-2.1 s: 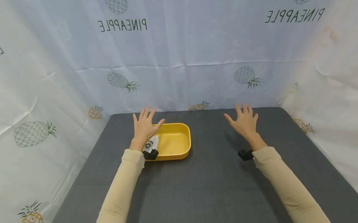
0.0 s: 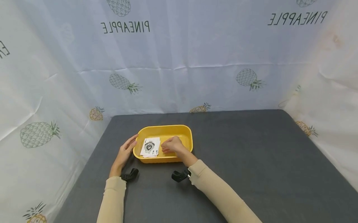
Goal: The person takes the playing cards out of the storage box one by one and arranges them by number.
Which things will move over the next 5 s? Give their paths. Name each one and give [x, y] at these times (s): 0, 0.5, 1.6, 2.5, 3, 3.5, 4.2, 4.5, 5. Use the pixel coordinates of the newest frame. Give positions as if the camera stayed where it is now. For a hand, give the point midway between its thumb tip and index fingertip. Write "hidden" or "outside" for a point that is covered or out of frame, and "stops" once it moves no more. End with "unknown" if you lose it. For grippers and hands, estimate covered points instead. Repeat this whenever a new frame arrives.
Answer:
ace of spades playing card: [150, 146] [150, 146] [151, 144] [164, 134] [185, 125] [200, 124] [207, 127] stops
right hand: [161, 147] [157, 147] [156, 146] [169, 137] [191, 127] [207, 126] [214, 128] [213, 128] [216, 128]

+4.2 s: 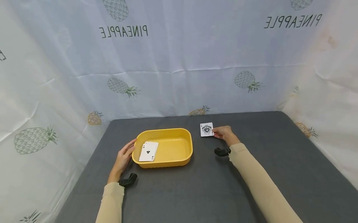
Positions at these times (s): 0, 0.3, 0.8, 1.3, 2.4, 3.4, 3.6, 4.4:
right hand: [214, 130] [213, 131] [216, 130] [207, 129] [165, 145] [153, 153] [151, 153] [154, 152]

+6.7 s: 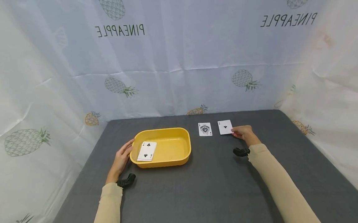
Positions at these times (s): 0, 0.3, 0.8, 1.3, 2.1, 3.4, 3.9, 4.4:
right hand: [235, 131] [234, 131] [234, 131] [234, 131] [208, 136] [154, 152] [151, 152] [151, 153]

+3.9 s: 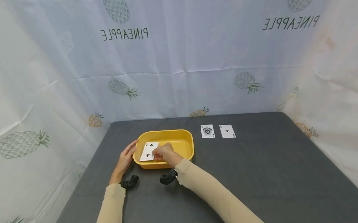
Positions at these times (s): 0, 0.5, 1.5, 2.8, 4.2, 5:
two of clubs playing card: [149, 151] [150, 150] [171, 138] [210, 150] stops
right hand: [154, 153] [153, 154] [179, 144] [218, 155] [206, 151] [171, 149]

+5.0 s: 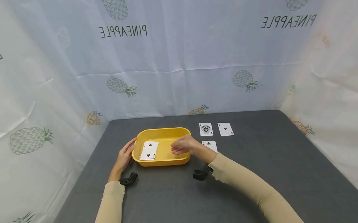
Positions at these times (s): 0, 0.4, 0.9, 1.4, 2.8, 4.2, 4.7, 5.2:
two of spades playing card: [149, 150] [149, 150] [149, 150] [148, 148] [163, 140] [210, 138] [224, 144] [233, 146]
right hand: [170, 148] [159, 151] [153, 154] [150, 153] [168, 147] [220, 144] [234, 149] [240, 153]

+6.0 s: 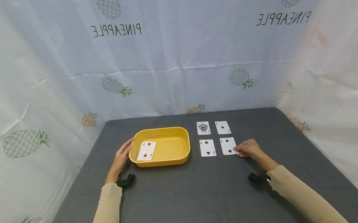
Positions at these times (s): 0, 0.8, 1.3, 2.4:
right hand: [236, 152] [227, 148] [209, 143] [156, 150]

